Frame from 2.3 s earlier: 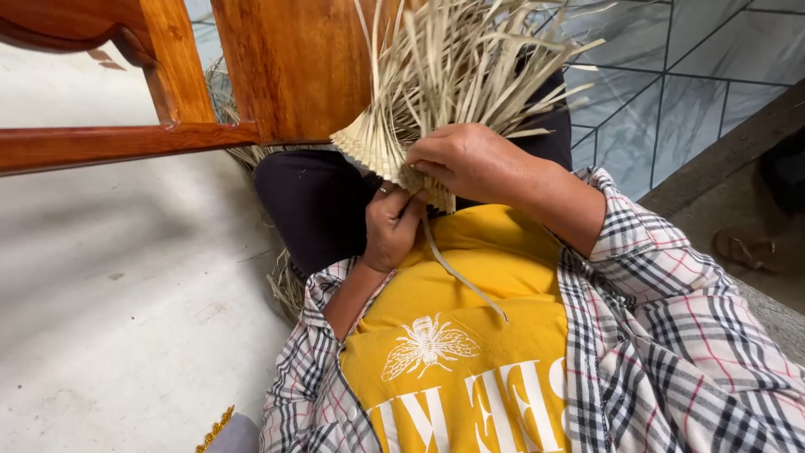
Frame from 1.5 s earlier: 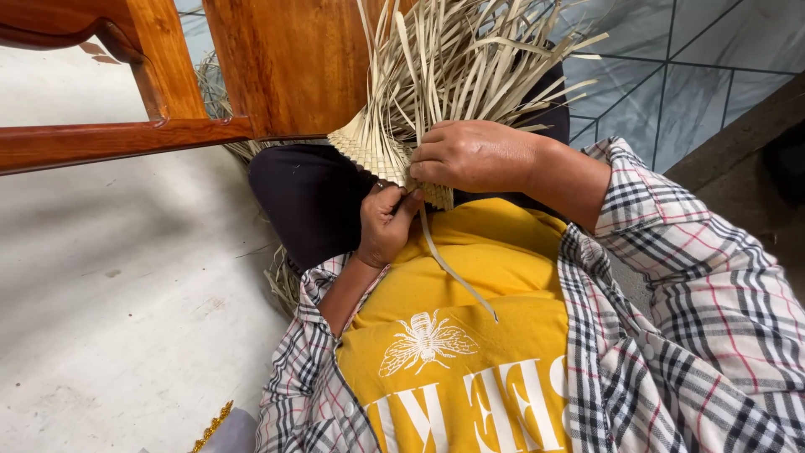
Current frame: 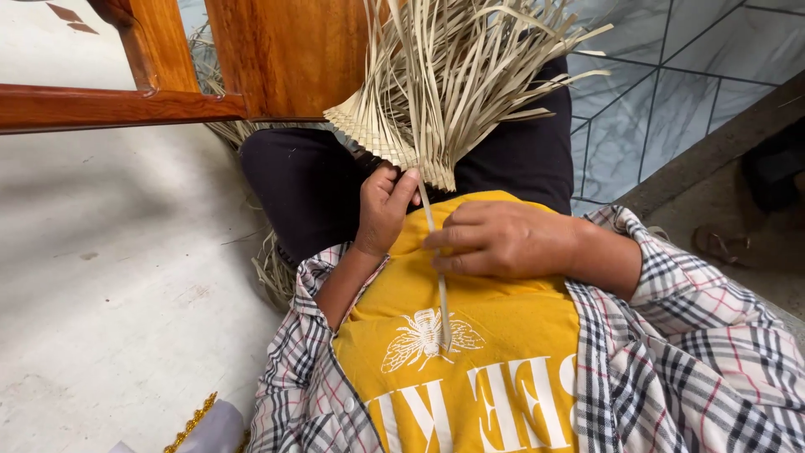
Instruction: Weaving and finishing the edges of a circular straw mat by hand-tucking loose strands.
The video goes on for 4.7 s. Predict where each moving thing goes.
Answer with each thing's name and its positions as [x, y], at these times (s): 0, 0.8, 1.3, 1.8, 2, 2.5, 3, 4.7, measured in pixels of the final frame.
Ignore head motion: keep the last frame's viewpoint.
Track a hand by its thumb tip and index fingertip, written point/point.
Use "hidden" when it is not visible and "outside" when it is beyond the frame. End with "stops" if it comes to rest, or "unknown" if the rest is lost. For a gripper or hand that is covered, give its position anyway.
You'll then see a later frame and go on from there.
woven straw mat with loose strands: [421, 101] [424, 105] [428, 107] [432, 109] [433, 109] [430, 109] [429, 110] [414, 116]
left hand: [416, 171]/[414, 200] [424, 180]/[418, 207] [433, 186]/[418, 208] [437, 189]/[417, 212] [437, 190]/[415, 214] [432, 186]/[415, 212] [436, 193]/[416, 216] [416, 180]/[402, 219]
right hand: [446, 264]/[433, 264] [453, 188]/[449, 194] [456, 186]/[452, 191] [453, 185]/[449, 190] [450, 187]/[446, 192] [446, 188]/[446, 193] [439, 187]/[443, 192] unknown

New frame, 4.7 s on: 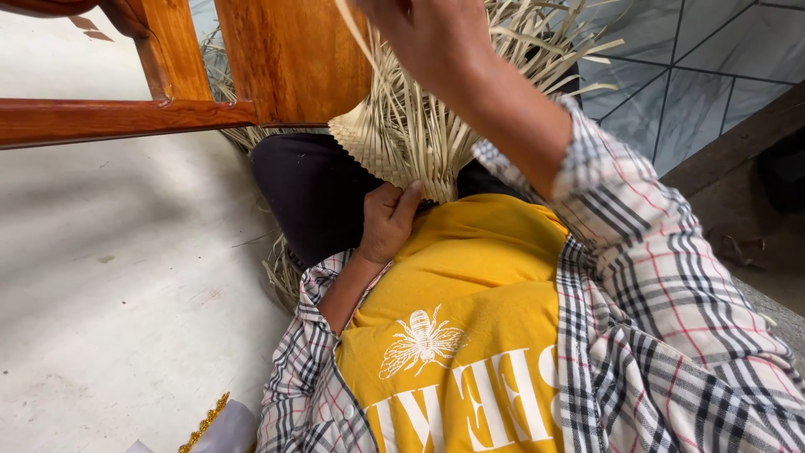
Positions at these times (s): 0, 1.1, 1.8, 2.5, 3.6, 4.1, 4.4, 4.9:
woven straw mat with loose strands: [415, 120] [419, 107] [422, 107] [414, 117] [413, 105] [412, 102] [417, 111] [422, 112]
left hand: [418, 183]/[405, 222] [396, 172]/[411, 220] [409, 167]/[420, 208] [417, 180]/[398, 221] [422, 196]/[398, 223] [410, 193]/[403, 219] [423, 194]/[418, 206] [420, 187]/[410, 221]

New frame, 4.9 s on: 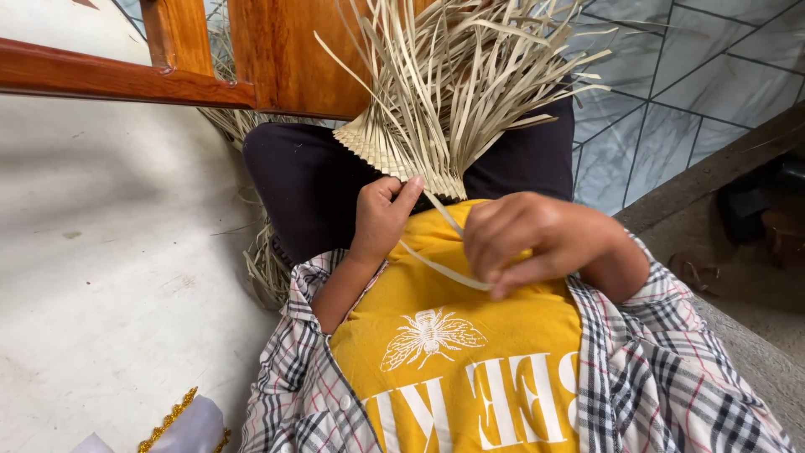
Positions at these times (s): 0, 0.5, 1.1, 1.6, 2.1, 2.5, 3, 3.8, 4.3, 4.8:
left hand: [419, 182]/[406, 215] [434, 195]/[423, 209] [405, 185]/[404, 201] [423, 199]/[424, 189] [431, 199]/[431, 196] [432, 206]/[429, 213] [425, 195]/[424, 194] [421, 180]/[420, 194] [420, 186]/[419, 197] [433, 188]/[425, 199]
right hand: [490, 294]/[491, 287] [468, 188]/[473, 182] [443, 188]/[434, 169] [439, 194]/[438, 196] [443, 200]/[440, 204] [440, 205]/[440, 205] [469, 187]/[470, 187] [440, 198]/[445, 203] [453, 198]/[456, 199] [478, 166]/[477, 167]

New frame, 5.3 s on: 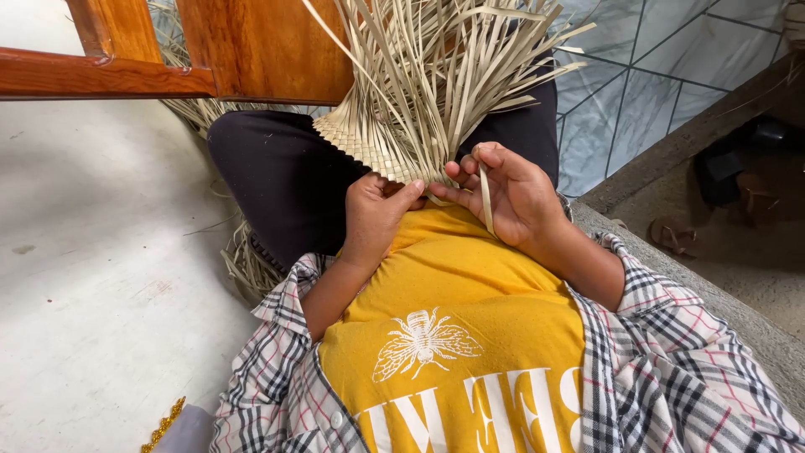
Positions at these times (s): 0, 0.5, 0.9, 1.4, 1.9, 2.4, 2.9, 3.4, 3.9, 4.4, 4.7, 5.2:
woven straw mat with loose strands: [409, 103] [396, 97] [403, 98] [404, 97] [400, 99] [401, 100] [394, 102] stops
left hand: [425, 183]/[415, 194] [433, 173]/[427, 191] [431, 171]/[429, 183] [422, 171]/[420, 180] [415, 163]/[406, 180] [415, 168]/[409, 177] [407, 165]/[404, 172] [431, 161]/[410, 195] [424, 165]/[418, 184] [433, 162]/[412, 189] [438, 169]/[416, 198] [429, 167]/[412, 187]
right hand: [489, 149]/[483, 156] [507, 147]/[499, 153] [501, 152]/[493, 154] [485, 156]/[480, 157] [483, 158]/[478, 158] [480, 160]/[474, 160] [464, 162]/[461, 161] [433, 185]/[436, 186] [433, 181]/[434, 178] [435, 181]/[436, 180] stops

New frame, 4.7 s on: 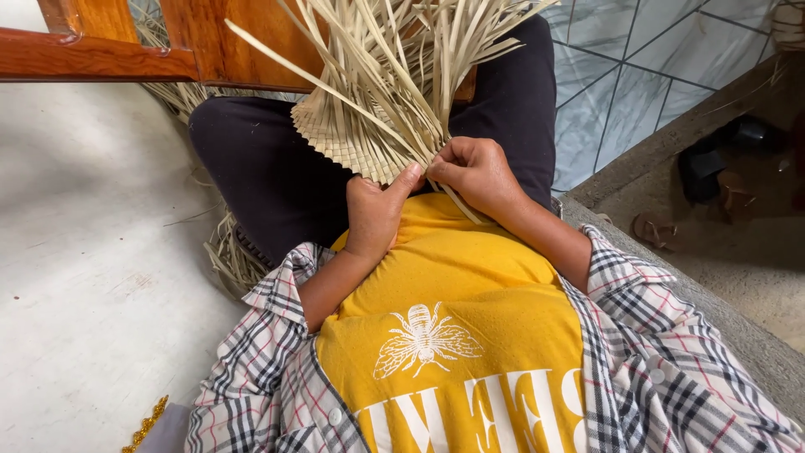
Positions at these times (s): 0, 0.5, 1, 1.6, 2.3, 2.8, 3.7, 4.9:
left hand: [439, 157]/[415, 187] [429, 155]/[410, 175] [427, 154]/[410, 171] [419, 164]/[416, 174] [418, 159]/[415, 171] [415, 164]/[411, 169] [401, 160]/[407, 171] [401, 147]/[380, 160]
right hand: [435, 171]/[435, 171] [433, 174]/[437, 172] [432, 177]/[436, 173] [434, 176]/[435, 179] [431, 173]/[432, 173] [427, 166]/[429, 165] [408, 166]/[421, 166] [426, 170]/[435, 148]

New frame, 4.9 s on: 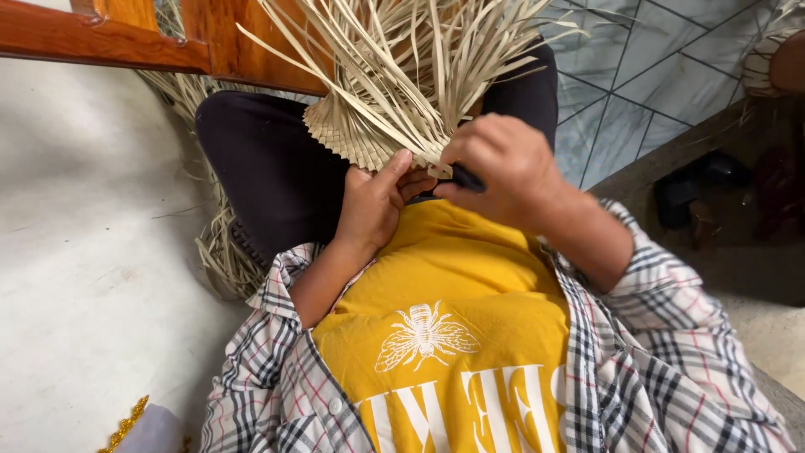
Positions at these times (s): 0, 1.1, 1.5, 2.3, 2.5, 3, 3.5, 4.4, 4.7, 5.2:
woven straw mat with loose strands: [402, 86] [403, 85] [403, 87] [398, 90] [403, 93] [381, 105] [385, 104] [395, 89] [406, 71] [415, 67]
left hand: [409, 154]/[386, 166] [417, 139]/[416, 158] [422, 144]/[418, 160] [430, 163]/[425, 172] [428, 162]/[426, 171] [420, 174]/[422, 170] [417, 173]/[421, 172] [419, 175]/[421, 177] [419, 162]/[407, 170] [417, 165]/[397, 181]
right hand: [435, 176]/[444, 155] [457, 166]/[437, 167] [457, 183]/[469, 179] [413, 146]/[422, 145] [416, 161]/[426, 152] [393, 101]/[398, 101] [375, 39]/[379, 39] [429, 53]/[437, 50] [458, 177]/[458, 170] [429, 197]/[424, 194]

